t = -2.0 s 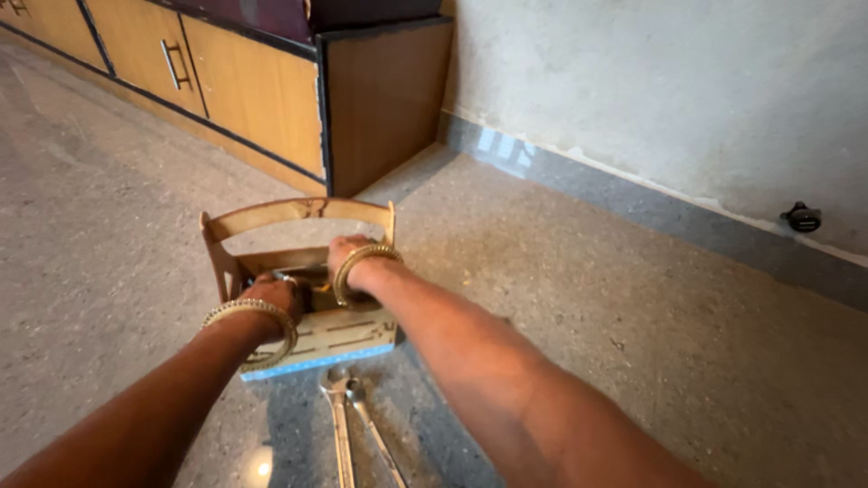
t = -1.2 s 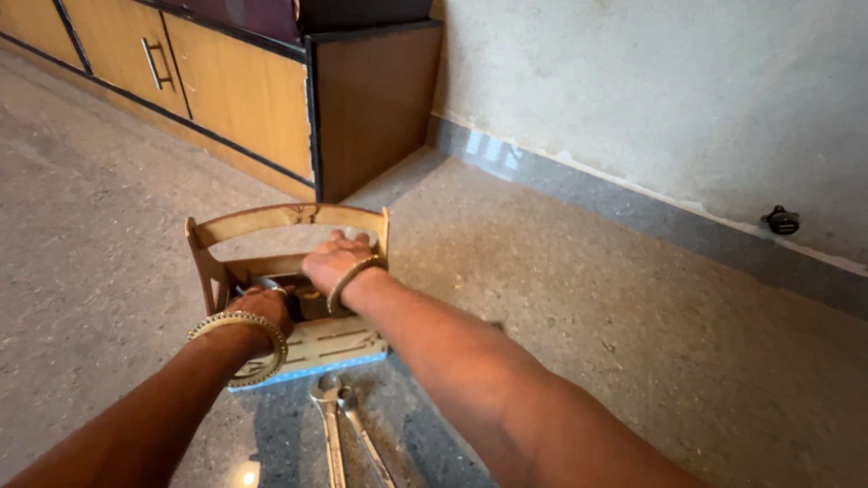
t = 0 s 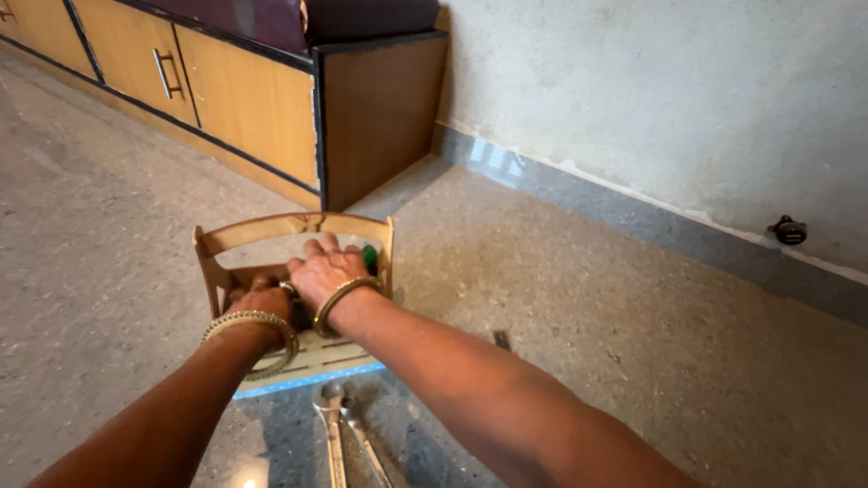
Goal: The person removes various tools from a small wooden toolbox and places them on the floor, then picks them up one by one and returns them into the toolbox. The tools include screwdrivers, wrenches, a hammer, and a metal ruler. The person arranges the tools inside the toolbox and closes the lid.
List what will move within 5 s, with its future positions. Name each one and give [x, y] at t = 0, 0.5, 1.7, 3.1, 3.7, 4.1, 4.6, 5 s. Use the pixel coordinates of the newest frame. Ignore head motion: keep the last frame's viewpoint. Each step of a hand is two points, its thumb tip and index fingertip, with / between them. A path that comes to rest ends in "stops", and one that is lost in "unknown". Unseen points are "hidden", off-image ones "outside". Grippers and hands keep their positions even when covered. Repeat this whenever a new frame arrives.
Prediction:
green-handled screwdriver: [366, 259] hidden [333, 276] [320, 248] [291, 254] [283, 248] [277, 250] [282, 236]
left hand: [291, 321]/[291, 297] [297, 296]/[285, 282] [320, 301]/[297, 291] [312, 263]/[318, 256] [284, 275]/[292, 259] [277, 262]/[275, 256] [274, 265]/[276, 250] [280, 253]/[273, 252]
right hand: [307, 280]/[302, 268] [296, 253]/[297, 248] [363, 289]/[342, 283] [333, 286]/[329, 272] [308, 308]/[320, 300] [321, 289]/[318, 286] [323, 295]/[316, 296] [316, 302]/[306, 295]

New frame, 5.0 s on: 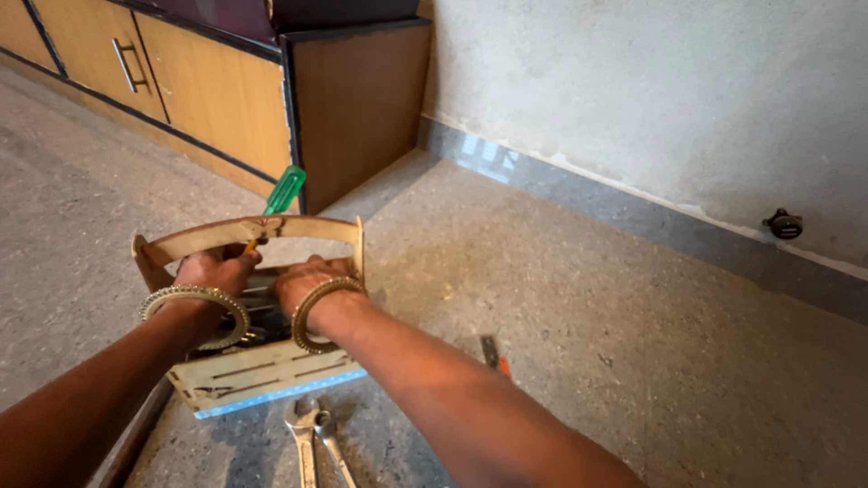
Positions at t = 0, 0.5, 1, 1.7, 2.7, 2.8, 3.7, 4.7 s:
green-handled screwdriver: [259, 237] [266, 245] [263, 250] [269, 262] [305, 284] [304, 284] [298, 290] [298, 290]
left hand: [256, 255]/[250, 254] [257, 260]/[260, 256] [260, 269]/[268, 251] [267, 280]/[269, 266] [289, 310]/[275, 287] [282, 310]/[276, 290] [294, 404]/[293, 386] [310, 467]/[313, 439]
right hand: [293, 307]/[284, 300] [270, 292]/[266, 294] [288, 301]/[284, 290] [286, 294]/[274, 288] [309, 292]/[312, 266] [308, 291]/[310, 265] [332, 386]/[319, 381] outside/[370, 475]

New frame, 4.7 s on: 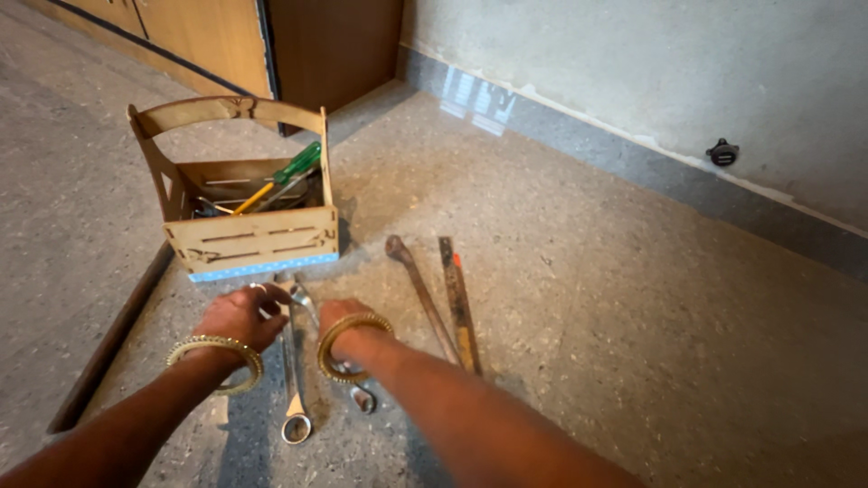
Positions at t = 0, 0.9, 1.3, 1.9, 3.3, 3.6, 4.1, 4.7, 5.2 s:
small silver ring wrench: [330, 346] [273, 218] [251, 209] [247, 176] [261, 176] [266, 163] [255, 160] stops
left hand: [284, 318]/[287, 301] [234, 213]/[206, 193] [232, 206]/[229, 232] [223, 209]/[216, 201] [225, 213]/[208, 207] [223, 225]/[214, 222] [208, 222]/[205, 178] [250, 307]/[230, 283] [255, 343]/[247, 320]
right hand: [327, 343]/[333, 331] [262, 225]/[274, 217] [233, 197]/[243, 201] [246, 164]/[249, 169] [241, 189]/[245, 192] [249, 182]/[248, 185] [226, 190]/[227, 182] [267, 293]/[275, 278] [275, 353]/[295, 324]

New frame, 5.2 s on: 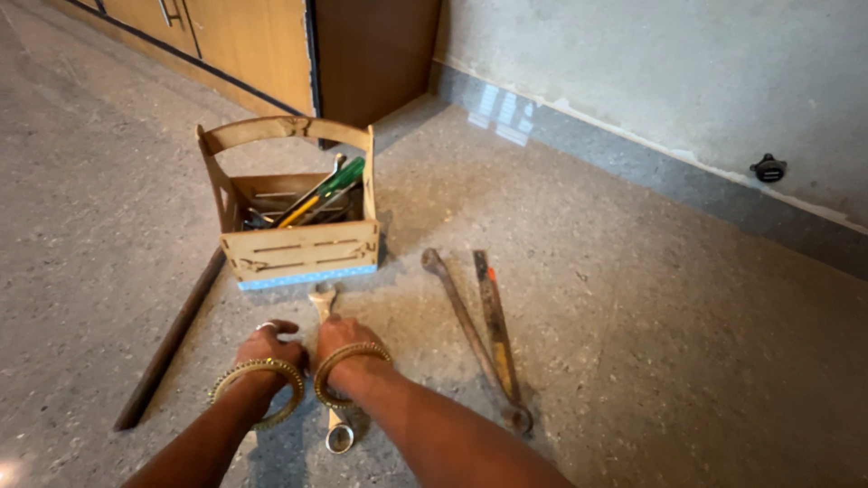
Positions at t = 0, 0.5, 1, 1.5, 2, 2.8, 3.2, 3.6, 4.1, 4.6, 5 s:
large silver combination wrench: [331, 363] [334, 358] [314, 295] [294, 201] [321, 182] [310, 188] [305, 186] [312, 187] [306, 199] [306, 199] [321, 199]
left hand: [298, 353]/[290, 330] [304, 364]/[295, 344] [288, 283]/[256, 248] [276, 214]/[270, 201] [264, 193]/[268, 194] [269, 220]/[265, 204] [281, 221]/[275, 207] [303, 242]/[289, 228] [282, 255]/[286, 237] [261, 234]/[251, 226] [323, 249]/[293, 217]
right hand: [320, 364]/[338, 335] [319, 347]/[340, 339] [298, 275]/[296, 284] [292, 186]/[279, 194] [310, 169]/[307, 173] [317, 176]/[311, 182] [309, 176]/[300, 190] [299, 200]/[305, 201] [296, 233]/[312, 239] [334, 233]/[315, 230] [337, 221]/[323, 212]

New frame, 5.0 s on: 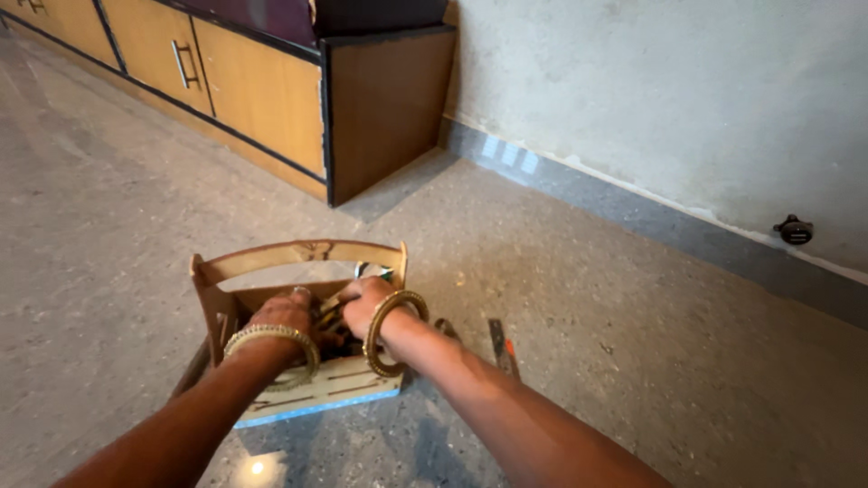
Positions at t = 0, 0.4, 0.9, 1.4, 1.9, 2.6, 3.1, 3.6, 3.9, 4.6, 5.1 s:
large silver combination wrench: [339, 297] [341, 287] [339, 294] [329, 318] stops
long rusty ring wrench: [446, 331] [446, 331] [446, 331] [446, 331] [446, 331] [446, 331] [457, 459] [421, 472] [410, 454] stops
rusty metal ruler: [502, 352] [502, 352] [502, 352] [502, 352] [502, 352] [502, 352] [502, 352] [502, 352] [502, 352] [539, 458] outside
orange-tipped hacksaw blade: [513, 358] [513, 358] [513, 358] [513, 358] [513, 358] [513, 358] [513, 358] [513, 358] [513, 358] [532, 440] [460, 486]
left hand: [336, 339]/[304, 301] [317, 321]/[318, 294] [315, 341]/[305, 302] [338, 328]/[333, 305] [358, 357]/[351, 344] [435, 441]/[438, 413] [420, 456]/[408, 428] [417, 484]/[386, 421] [403, 467]/[383, 405] [451, 451]/[446, 411] [432, 480]/[410, 458]
right hand: [354, 314]/[338, 300] [355, 317]/[338, 294] [368, 320]/[335, 288] [356, 312]/[348, 297] [364, 334]/[364, 334] [464, 401]/[458, 390] [443, 448]/[459, 443] [425, 446]/[409, 451] [423, 439]/[410, 436] [503, 416]/[512, 416] [442, 440]/[453, 437]

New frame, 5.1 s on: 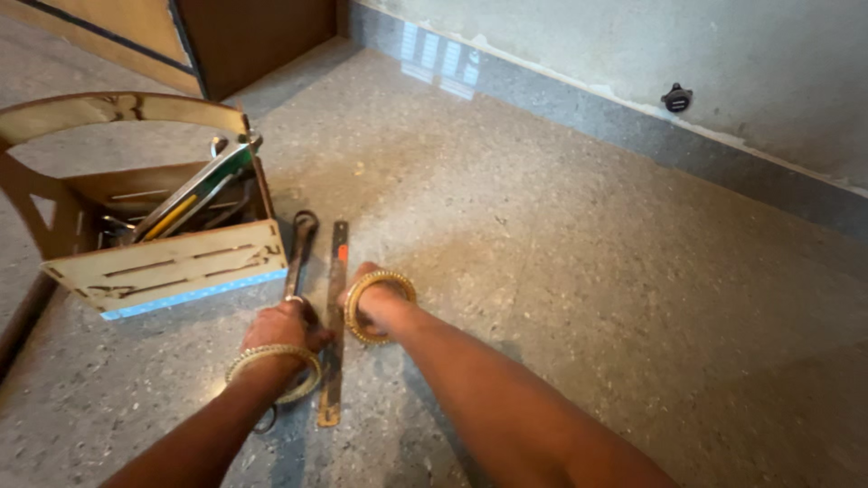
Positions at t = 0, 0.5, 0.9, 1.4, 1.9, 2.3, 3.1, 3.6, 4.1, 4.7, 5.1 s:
rusty metal ruler: [335, 323] [337, 319] [344, 300] stops
orange-tipped hacksaw blade: [338, 323] [343, 316] [342, 297] [328, 289] [268, 250] [186, 210] [109, 26] outside [140, 7] [178, 144] [174, 175]
left hand: [331, 336]/[311, 321] [334, 343]/[304, 321] [322, 338]/[303, 331] [316, 318]/[296, 319] [253, 283]/[239, 271] [181, 268]/[166, 259] [96, 152]/[76, 134] [26, 83]/outside [77, 109]/[79, 104] [118, 215]/[113, 154] [129, 208]/[99, 167]
right hand: [342, 304]/[355, 302] [334, 316]/[356, 304] [357, 288]/[368, 284] [340, 261]/[344, 258] [294, 218]/[301, 209] [235, 167]/[265, 135] outside/[208, 35] outside outside [215, 87]/[222, 93] [197, 107]/[205, 124]

